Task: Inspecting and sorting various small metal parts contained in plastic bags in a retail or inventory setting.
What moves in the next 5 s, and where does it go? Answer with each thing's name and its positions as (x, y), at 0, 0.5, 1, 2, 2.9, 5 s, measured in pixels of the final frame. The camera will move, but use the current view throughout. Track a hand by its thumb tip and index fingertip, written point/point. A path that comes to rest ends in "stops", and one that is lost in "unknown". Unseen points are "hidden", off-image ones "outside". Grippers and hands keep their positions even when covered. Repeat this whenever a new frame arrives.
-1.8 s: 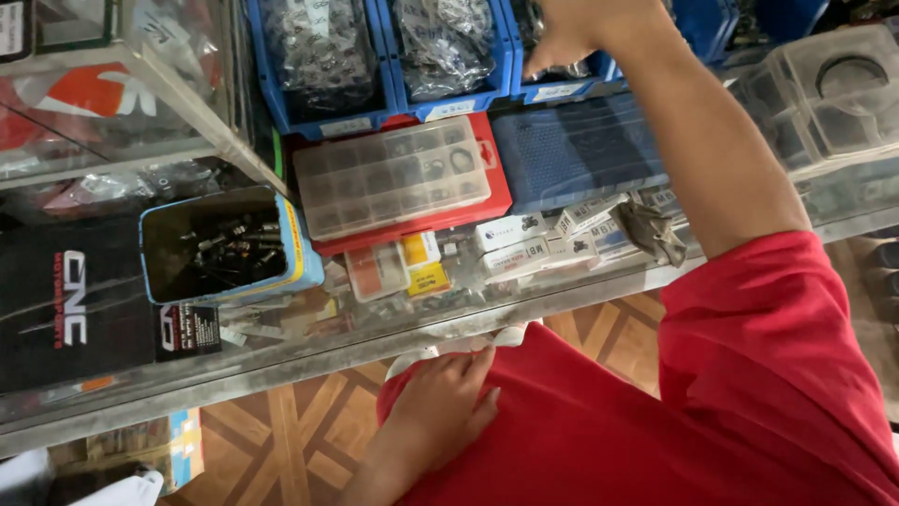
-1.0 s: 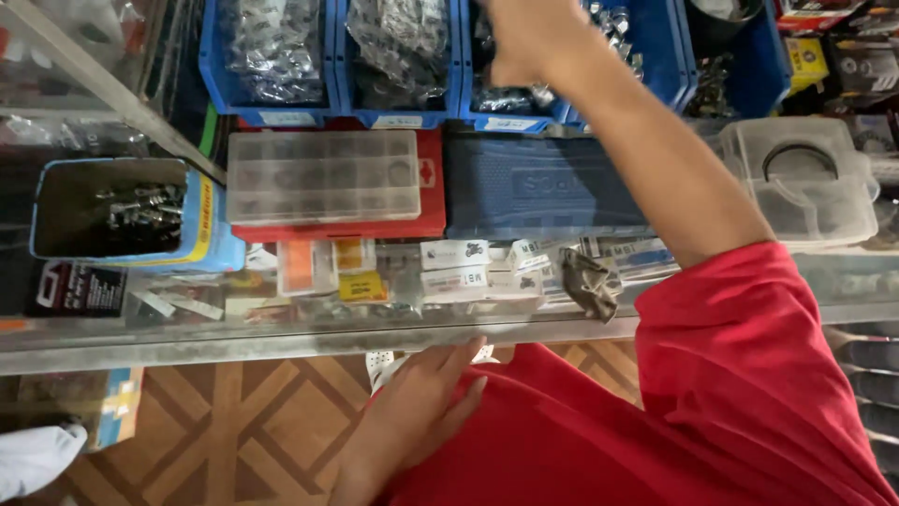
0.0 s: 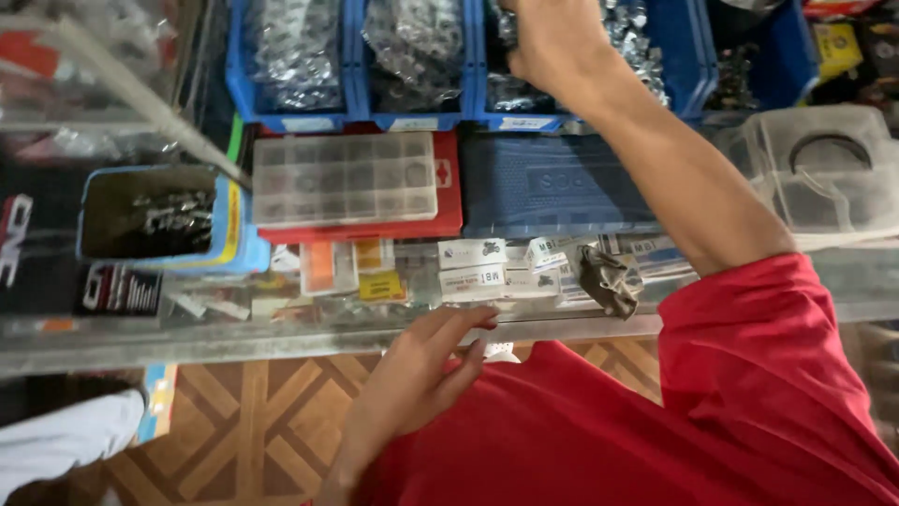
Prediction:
bunch of clear plastic bags of metal parts: (506, 35) (577, 63) (569, 60) (534, 168) (535, 180) (579, 190)
left hand: (480, 350)/(495, 310) (526, 186)/(527, 153) (598, 103)/(539, 44) (634, 249)/(637, 254) (521, 201)/(488, 204) (478, 270)/(443, 218)
right hand: (519, 52)/(509, 11) (545, 14)/(572, 5) (556, 4)/(579, 8) (576, 193)/(550, 181) (565, 230)/(558, 191) unknown

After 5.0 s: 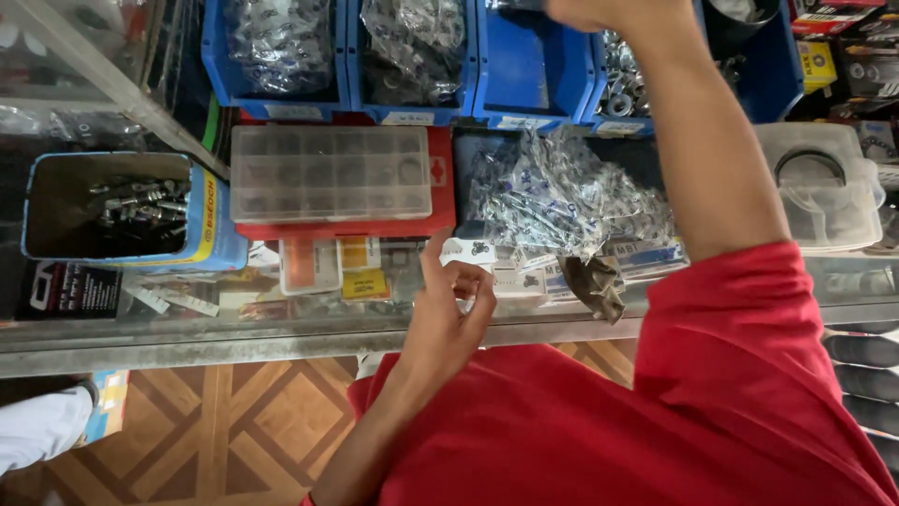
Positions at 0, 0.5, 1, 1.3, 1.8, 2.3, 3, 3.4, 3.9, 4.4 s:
dirty grey-brown rag: (594, 285) (594, 285) (594, 285) (594, 285) (594, 285) (594, 285) (594, 285) (722, 327) (688, 440) (764, 250)
small printed plastic bag of metal parts: hidden hidden hidden (532, 138) (456, 259) (442, 274) (462, 248) (567, 284) (549, 234) (570, 213)
small printed plastic bag of metal parts: hidden hidden hidden hidden (549, 267) (524, 309) (565, 311) stops
left hand: (487, 290)/(448, 234) (488, 290)/(462, 235) (471, 296)/(458, 256) (503, 278)/(463, 213) (466, 278)/(482, 275) (440, 296)/(423, 257) (455, 283)/(446, 244) (558, 308)/(563, 270) (533, 275)/(532, 232) (553, 252)/(543, 232)

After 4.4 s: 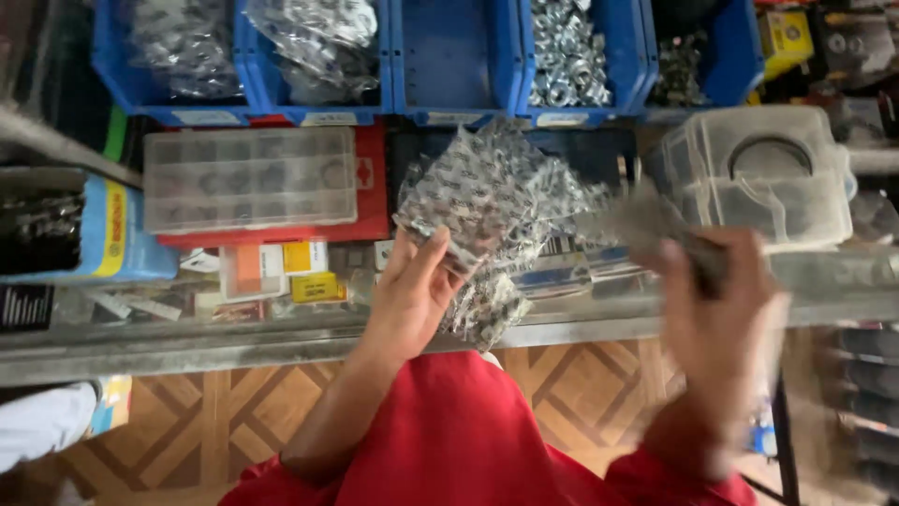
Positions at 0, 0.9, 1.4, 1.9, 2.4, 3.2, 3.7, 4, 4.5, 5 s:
dirty grey-brown rag: (667, 239) (462, 199) (308, 276) (293, 327) (428, 353) (476, 367) (492, 342) (427, 296) (367, 348) (534, 163)
small printed plastic bag of metal parts: (464, 200) (430, 249) (307, 287) (290, 301) (364, 291) (498, 338) (508, 328) (378, 312) (332, 258) (394, 59)
left hand: (440, 241)/(440, 219) (450, 266)/(438, 223) (336, 265)/(364, 232) (324, 302)/(337, 249) (340, 290)/(347, 247) (389, 364)/(428, 282) (411, 298)/(454, 238) (339, 272)/(397, 203) (319, 218)/(379, 186) (402, 104)/(399, 102)
right hand: (668, 255)/(693, 247) (432, 350)/(453, 218) (332, 401)/(356, 259) (311, 403)/(367, 274) (474, 323)/(479, 295) (465, 502)/(427, 350) (440, 473)/(435, 309) (383, 409)/(405, 263) (403, 287)/(401, 265) (522, 116)/(536, 72)

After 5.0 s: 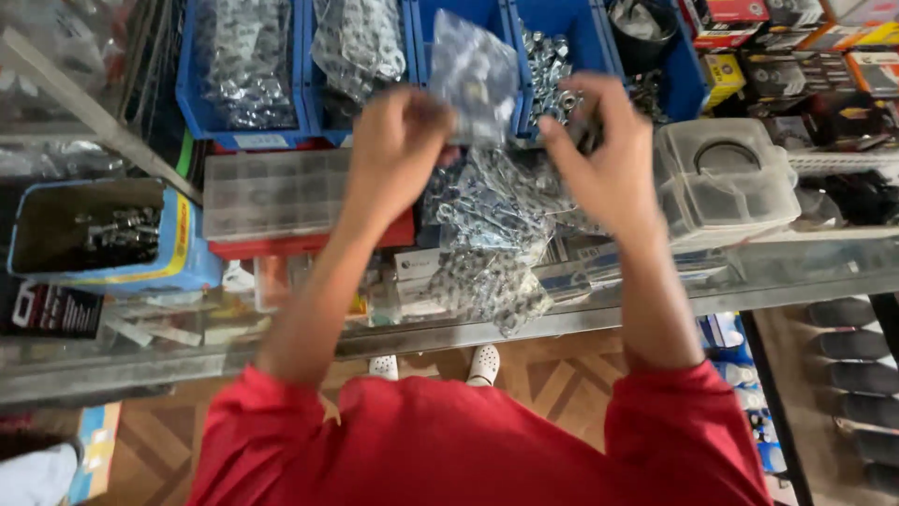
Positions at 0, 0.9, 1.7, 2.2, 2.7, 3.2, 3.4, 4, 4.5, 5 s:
dirty grey-brown rag: (586, 126) (483, 107) (552, 143) (517, 291) (501, 303) (495, 268) (498, 256) (465, 232) (475, 228) (424, 245)
small printed plastic bag of metal parts: (485, 288) (485, 288) (485, 288) (469, 271) (428, 280) (437, 255) (438, 242) (436, 226) (455, 231) (431, 224)
left hand: (452, 124)/(448, 124) (445, 116)/(424, 88) (487, 292)/(437, 252) (456, 301)/(436, 272) (405, 293)/(400, 270) (414, 250)/(407, 217) (437, 249)/(426, 244) (441, 203)/(438, 210) (442, 195)/(450, 212) (365, 230)/(408, 215)
right hand: (548, 124)/(559, 91) (484, 85)/(491, 75) (534, 141)/(533, 122) (491, 317)/(491, 274) (479, 315)/(472, 271) (466, 282)/(465, 226) (469, 264)/(472, 217) (476, 270)/(463, 219) (456, 305)/(472, 209) (430, 372)/(418, 260)

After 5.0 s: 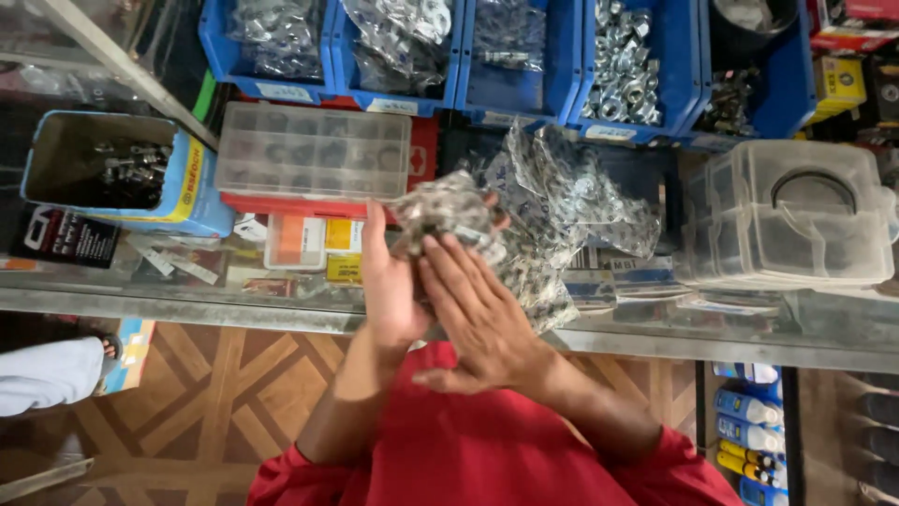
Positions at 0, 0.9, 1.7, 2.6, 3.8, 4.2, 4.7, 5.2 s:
dirty grey-brown rag: (435, 242) (536, 272) (419, 245) (473, 270) (552, 26) (534, 19) (526, 39) (601, 118)
small printed plastic bag of metal parts: (449, 218) (460, 214) (432, 214) (439, 218) outside (514, 13) (507, 44) (507, 44)
left hand: (378, 211)/(432, 199) (481, 237)/(418, 178) (381, 210)/(432, 198) (420, 210)/(426, 156) outside outside (470, 116)/(475, 81) (482, 294)/(458, 265)
right hand: (414, 379)/(425, 257) (485, 263)/(502, 236) (415, 373)/(425, 254) (464, 315)/(467, 254) (552, 13)/(565, 12) (549, 5)/(555, 3) (547, 43)/(543, 38) (553, 120)/(561, 89)

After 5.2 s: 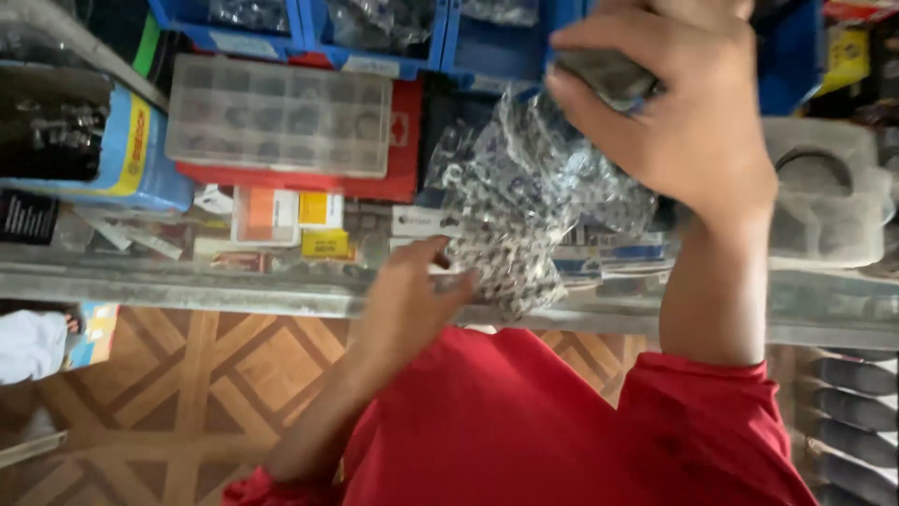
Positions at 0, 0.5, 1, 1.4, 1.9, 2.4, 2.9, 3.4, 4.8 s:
dirty grey-brown rag: (607, 76) (533, 298) (566, 299) (606, 207) (438, 173) (455, 107) (450, 132) (501, 133) (447, 175)
small printed plastic bag of metal parts: (506, 264) (495, 260) (437, 260) (478, 192) (459, 125) (434, 120) (446, 108) (481, 108) (472, 159)
left hand: (471, 275)/(444, 242) (481, 264)/(468, 256) (387, 255)/(394, 246) (476, 231)/(439, 175) (417, 194)/(430, 138) (403, 158)/(449, 119) (408, 163)/(438, 152) (456, 153)/(481, 130) (415, 164)/(461, 147)
right hand: (550, 79)/(561, 41) (501, 307)/(512, 256) (529, 302)/(538, 266) (579, 232)/(592, 194) (413, 281)/(435, 177) (384, 241)/(452, 112) (403, 258)/(447, 145) (435, 254)/(486, 145) (426, 304)/(431, 198)

